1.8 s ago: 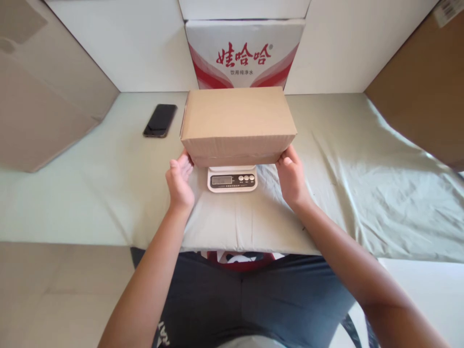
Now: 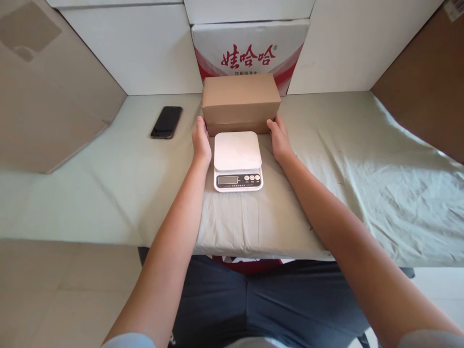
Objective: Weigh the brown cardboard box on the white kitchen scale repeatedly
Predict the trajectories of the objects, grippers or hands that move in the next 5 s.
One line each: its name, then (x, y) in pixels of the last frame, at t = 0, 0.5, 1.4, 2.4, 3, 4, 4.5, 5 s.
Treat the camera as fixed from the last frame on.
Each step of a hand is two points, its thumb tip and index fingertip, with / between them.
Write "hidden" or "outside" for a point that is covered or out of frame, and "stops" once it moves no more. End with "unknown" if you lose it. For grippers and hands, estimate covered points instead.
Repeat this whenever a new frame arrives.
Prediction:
small brown cardboard box: (241, 102) (241, 95) (244, 124) (241, 125) (240, 127) (241, 87) (235, 103) (237, 104)
left hand: (197, 114)/(214, 116) (195, 109)/(211, 109) (184, 159)/(199, 142) (181, 157)/(194, 143) (180, 155)/(196, 142) (189, 105)/(201, 104) (191, 114)/(203, 111) (196, 111)/(204, 110)
right hand: (265, 118)/(261, 113) (268, 116)/(265, 101) (278, 156)/(279, 130) (278, 158)/(283, 133) (288, 149)/(285, 129) (274, 109)/(273, 92) (257, 121)/(261, 108) (263, 124)/(261, 108)

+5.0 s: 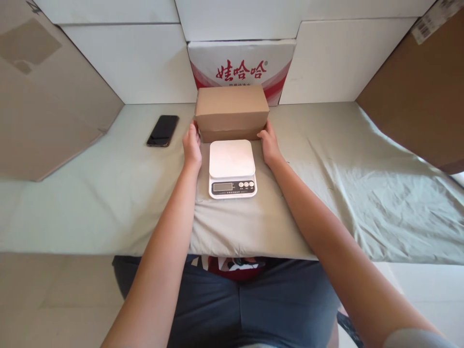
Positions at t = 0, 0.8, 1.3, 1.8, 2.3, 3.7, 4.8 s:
small brown cardboard box: (232, 113) (236, 114) (233, 131) stops
left hand: (192, 120)/(200, 118) (186, 137)/(199, 126) (183, 155)/(195, 148) (184, 161)/(195, 150) (181, 160)/(192, 151) (166, 159)/(178, 144) (158, 163)/(184, 146)
right hand: (257, 132)/(255, 117) (267, 145)/(267, 124) (264, 168)/(263, 145) (265, 167)/(264, 149) (266, 166)/(266, 148) (284, 152)/(280, 140) (284, 151)/(273, 135)

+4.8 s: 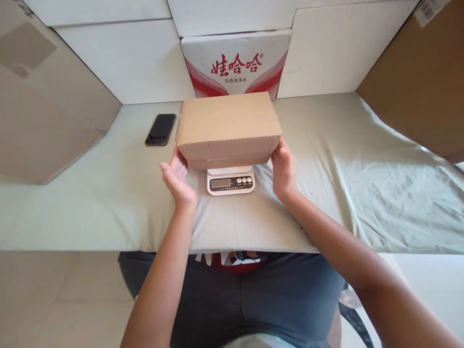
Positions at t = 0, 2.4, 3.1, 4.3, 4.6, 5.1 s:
small brown cardboard box: (229, 130) (229, 109) (228, 108) (231, 126) stops
left hand: (156, 161)/(182, 144) (175, 121)/(191, 116) (179, 117)/(196, 114) (154, 171)/(190, 143) (158, 170)/(191, 147) (159, 169)/(190, 147)
right hand: (280, 145)/(270, 129) (255, 114)/(251, 112) (250, 118)/(248, 111) (263, 163)/(266, 133) stops

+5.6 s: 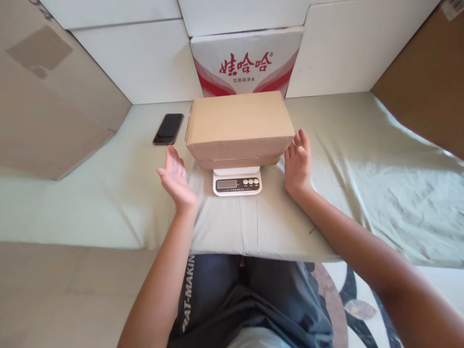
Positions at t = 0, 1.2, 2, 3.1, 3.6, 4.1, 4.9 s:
small brown cardboard box: (239, 130) (239, 130) (239, 131) (234, 110) (234, 111) (236, 99) (240, 127)
left hand: (152, 169)/(171, 144) (156, 166)/(183, 141) (182, 163)/(196, 148) (207, 136)/(209, 126) (207, 138)/(205, 120) (210, 134)/(207, 114) (204, 173)/(198, 149)
right hand: (297, 147)/(296, 129) (292, 146)/(285, 136) (283, 150)/(268, 136) unknown

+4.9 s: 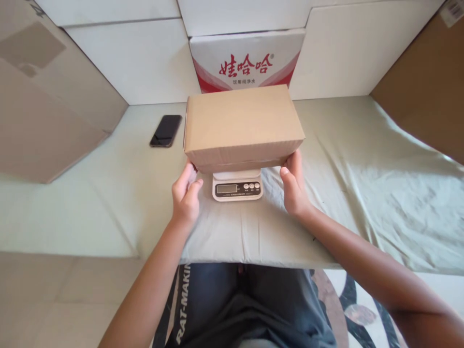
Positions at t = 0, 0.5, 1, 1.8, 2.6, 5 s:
small brown cardboard box: (242, 130) (242, 133) (242, 134) (242, 134) (242, 134) (234, 109)
left hand: (204, 177)/(198, 152) (203, 175)/(199, 153) (193, 174)/(182, 148) (183, 172)/(179, 148) (187, 170)/(192, 154) unknown
right hand: (283, 168)/(281, 135) (281, 169)/(280, 139) (293, 166)/(291, 136) (298, 160)/(294, 138) (297, 162)/(281, 141) (258, 123)/(257, 113)

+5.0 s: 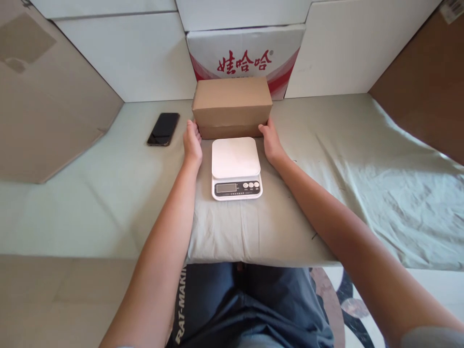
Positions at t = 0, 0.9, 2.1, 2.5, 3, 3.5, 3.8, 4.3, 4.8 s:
small brown cardboard box: (232, 107) (246, 130) (241, 133) (241, 133) (241, 133) (241, 131) (247, 100) (237, 108) (236, 110)
right hand: (257, 122)/(255, 111) (281, 173)/(281, 146) (316, 147)/(307, 129) (301, 150)/(292, 136) (298, 157)/(286, 135) (289, 161)/(278, 137) (299, 131)/(292, 109) (262, 121)/(266, 114) (273, 118)/(276, 110)

